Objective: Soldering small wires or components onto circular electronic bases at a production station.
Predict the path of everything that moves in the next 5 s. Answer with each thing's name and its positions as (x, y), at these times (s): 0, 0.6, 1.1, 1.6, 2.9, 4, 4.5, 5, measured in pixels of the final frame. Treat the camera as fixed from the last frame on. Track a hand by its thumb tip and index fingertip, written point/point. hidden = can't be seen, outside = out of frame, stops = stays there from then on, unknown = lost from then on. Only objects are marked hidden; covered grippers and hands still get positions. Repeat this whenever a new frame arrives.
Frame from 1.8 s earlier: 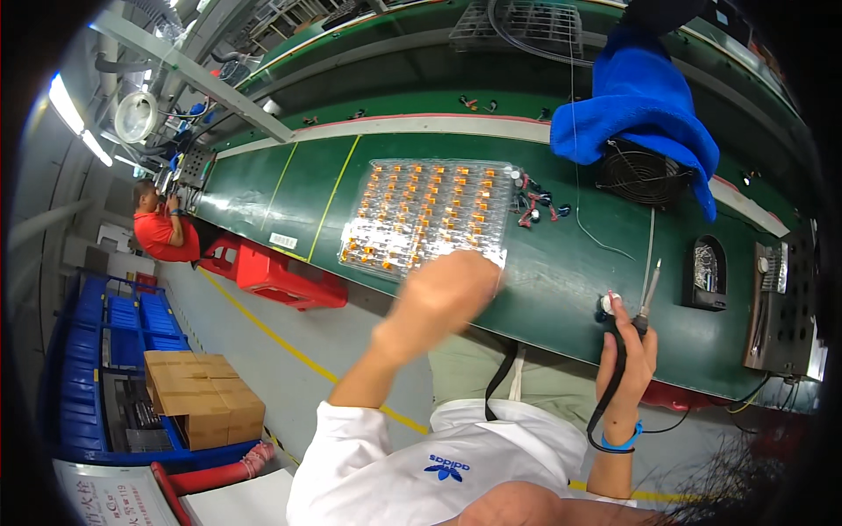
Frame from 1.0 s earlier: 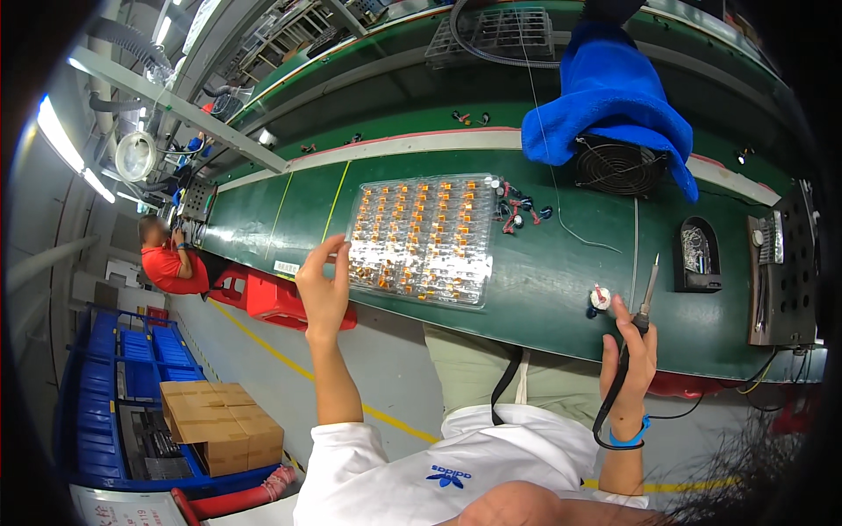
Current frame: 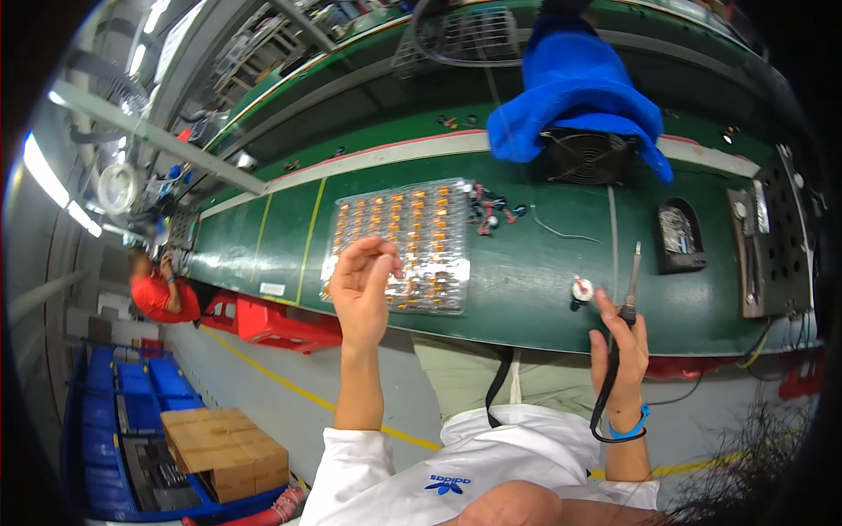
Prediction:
soldering iron with black handle: (626, 314) (631, 365) (602, 356) (601, 352) (607, 352) (602, 353) (602, 353) (659, 322)
tiny orange circuit component: (393, 258) (568, 260) (572, 278) (571, 277) (573, 279) (573, 280) (573, 278) hidden
left hand: (383, 260)/(376, 237) (565, 268)/(573, 238) (568, 285)/(575, 256) (568, 286)/(576, 256) (571, 286)/(578, 259) (569, 287)/(579, 253) (567, 286)/(579, 252) (562, 284)/(573, 257)
right hand: (597, 331)/(607, 313) (598, 395)/(632, 352) (591, 367)/(613, 345) (590, 364)/(611, 343) (595, 367)/(618, 343) (590, 367)/(610, 345) (590, 368)/(610, 345) (639, 331)/(660, 308)

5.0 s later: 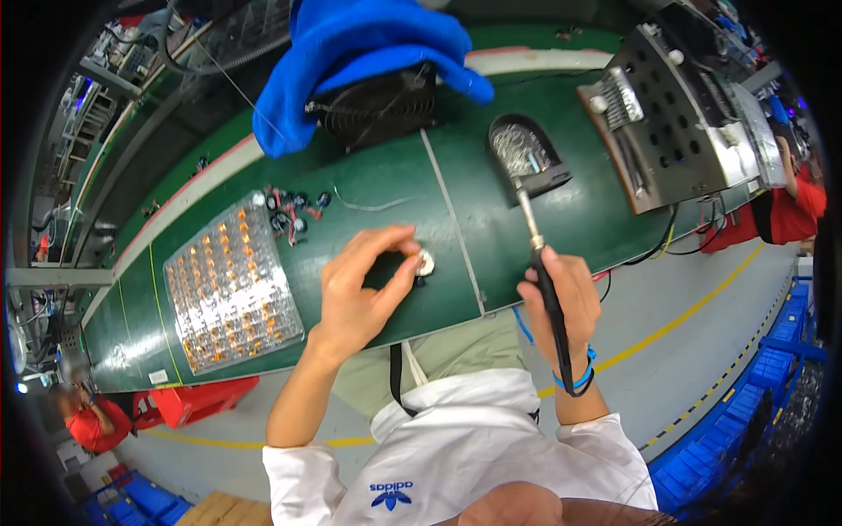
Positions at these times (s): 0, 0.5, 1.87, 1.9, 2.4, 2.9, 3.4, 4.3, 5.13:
soldering iron with black handle: (542, 264) (511, 237) (494, 265) (484, 266) (495, 253) (500, 256) (524, 296) (486, 319) (490, 319)
small black round base with red wires: (420, 277) (269, 214) hidden hidden hidden hidden hidden hidden hidden
tiny orange circuit component: hidden hidden hidden hidden hidden (216, 323) (395, 228) (427, 259) (432, 258)
left hand: (412, 262)/(411, 229) (278, 216)/(272, 196) (414, 251)/(414, 233) (412, 251)/(412, 232) (236, 326)/(230, 312) (221, 332)/(212, 321) (385, 237)/(393, 218) (413, 262)/(423, 250) (418, 263)/(426, 251)
right hand: (521, 280)/(538, 250) (497, 256)/(509, 216) (471, 288)/(465, 274) (466, 289)/(458, 276) (471, 273)/(460, 262) (476, 281)/(472, 269) (489, 324)/(496, 300) (477, 331)/(493, 307) (480, 335)/(495, 306)

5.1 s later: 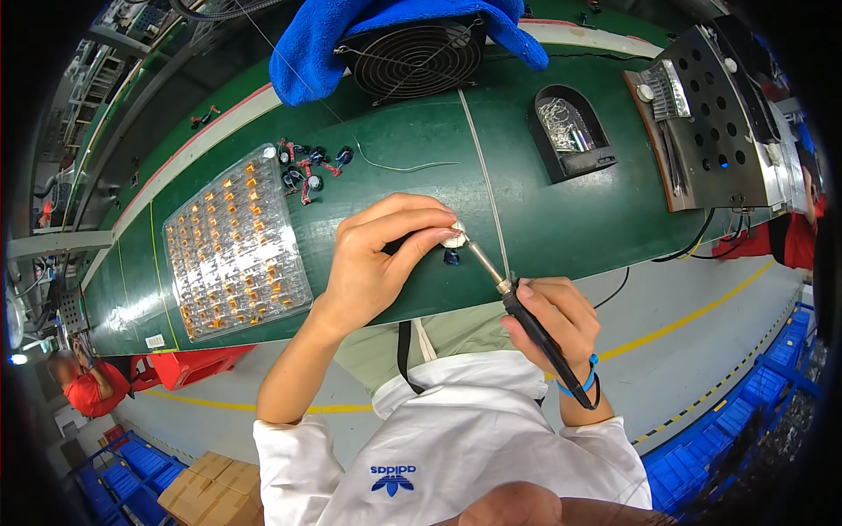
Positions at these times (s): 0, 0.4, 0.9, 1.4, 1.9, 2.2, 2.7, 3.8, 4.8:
soldering iron with black handle: (512, 301) (510, 299) (509, 301) (584, 206) (545, 210) (542, 206) (547, 239) (530, 226) (529, 241)
small black round base with red wires: (451, 256) (451, 256) (451, 256) (448, 250) (192, 119) hidden hidden hidden hidden
small black round base with red wires: hidden hidden hidden hidden (227, 101) (234, 101) (409, 218) (446, 252) (446, 252)
left hand: (437, 233)/(447, 220) (440, 232)/(448, 219) (444, 232)/(452, 219) (434, 235)/(437, 224) (200, 120)/(196, 109) (231, 104)/(230, 93) (390, 233)/(384, 224) (181, 293)/(172, 282) (281, 262)/(278, 251)
right hand: (498, 317)/(519, 287) (497, 315)/(517, 288) (497, 317)/(516, 288) (569, 221)/(586, 187) (521, 223)/(535, 188) (525, 222)/(536, 188) (513, 253)/(510, 246) (501, 245)/(497, 236) (490, 265)/(499, 252)

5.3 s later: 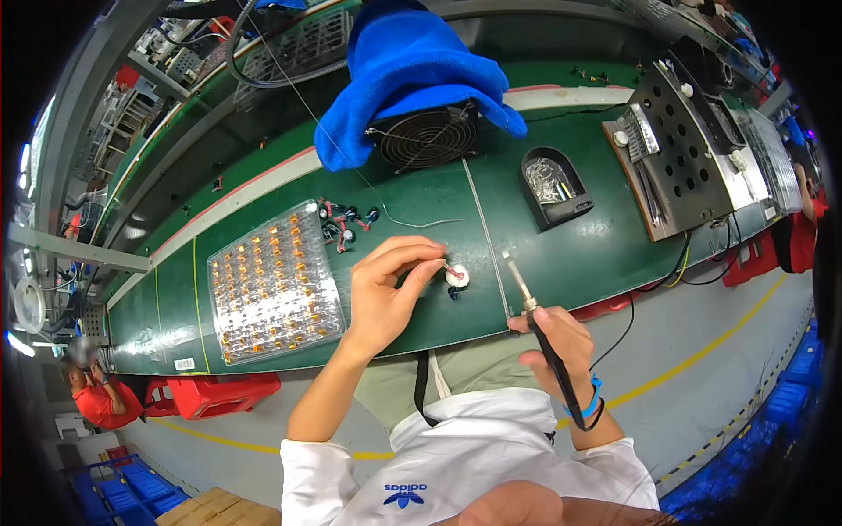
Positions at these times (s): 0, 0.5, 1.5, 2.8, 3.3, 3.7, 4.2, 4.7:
soldering iron with black handle: (535, 318) (516, 329) (506, 330) (507, 332) (525, 315) (574, 238) (532, 254) (533, 265)
small black round base with red wires: (454, 289) (454, 289) (454, 289) (454, 289) (454, 289) (360, 230) hidden hidden
small black round base with red wires: hidden hidden hidden hidden hidden (243, 162) (269, 153) (315, 203)
tiny orange circuit component: (443, 260) (451, 273) hidden (458, 278) (456, 273) hidden hidden hidden
right hand: (512, 357)/(529, 306) (507, 344)/(521, 317) (500, 344)/(513, 318) (500, 347)/(511, 320) (515, 332)/(533, 301) (562, 257)/(571, 221) (517, 268)/(526, 237) (517, 276)/(526, 247)

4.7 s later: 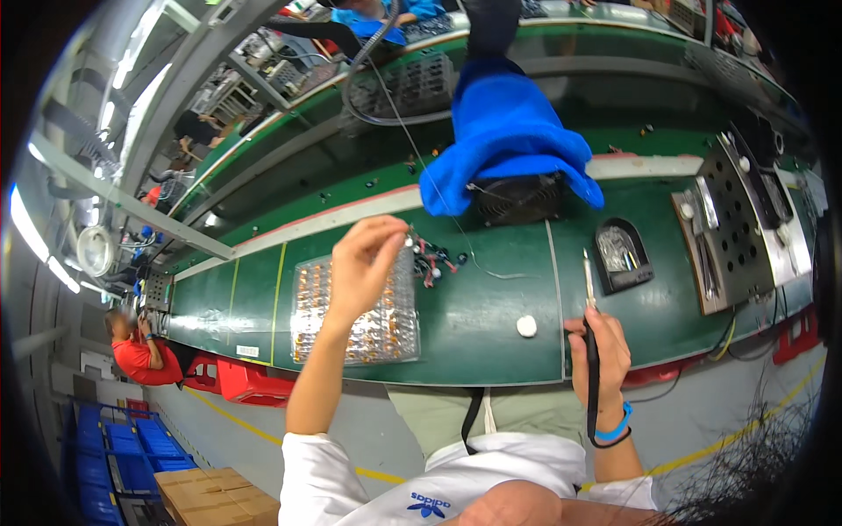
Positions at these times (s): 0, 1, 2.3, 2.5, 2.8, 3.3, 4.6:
soldering iron with black handle: (591, 323) (564, 338) (581, 369) (571, 369) stops
small black round base with red wires: (409, 239) (521, 339) stops
left hand: (398, 240)/(401, 228) (466, 373)/(470, 358) (518, 321)/(521, 309) (518, 321)/(520, 311) (520, 322)/(521, 311) (519, 323)/(521, 312) (512, 326)/(518, 313)
right hand: (576, 331)/(586, 306) (551, 346)/(540, 335) (569, 382)/(587, 355) (562, 379)/(579, 357) (558, 380)/(575, 360) stops

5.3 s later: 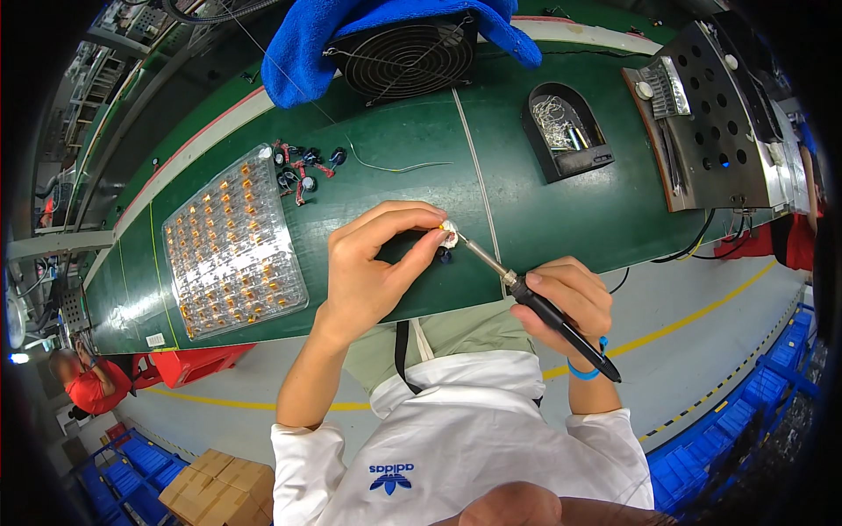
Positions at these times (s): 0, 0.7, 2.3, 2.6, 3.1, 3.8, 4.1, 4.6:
soldering iron with black handle: (521, 289) (528, 290) (541, 277) (602, 201) (575, 216) (566, 231) (529, 247) (511, 243)
small black round base with red wires: (443, 254) (438, 245) (439, 243) (283, 215) hidden hidden hidden hidden
small black round base with red wires: hidden hidden hidden hidden hidden (386, 250) (440, 249) (452, 247)
left hand: (428, 233)/(435, 217) (433, 256)/(430, 251) (430, 257)/(433, 259) (285, 227)/(278, 224) (254, 54)/(248, 50) (349, 237)/(360, 208) (425, 231)/(423, 168) (350, 254)/(343, 226)
right hand: (507, 306)/(527, 278) (514, 310)/(535, 279) (516, 300)/(544, 267) (581, 211)/(596, 173) (552, 222)/(562, 190) (536, 242)/(544, 219) (501, 257)/(499, 249) (487, 256)/(469, 239)

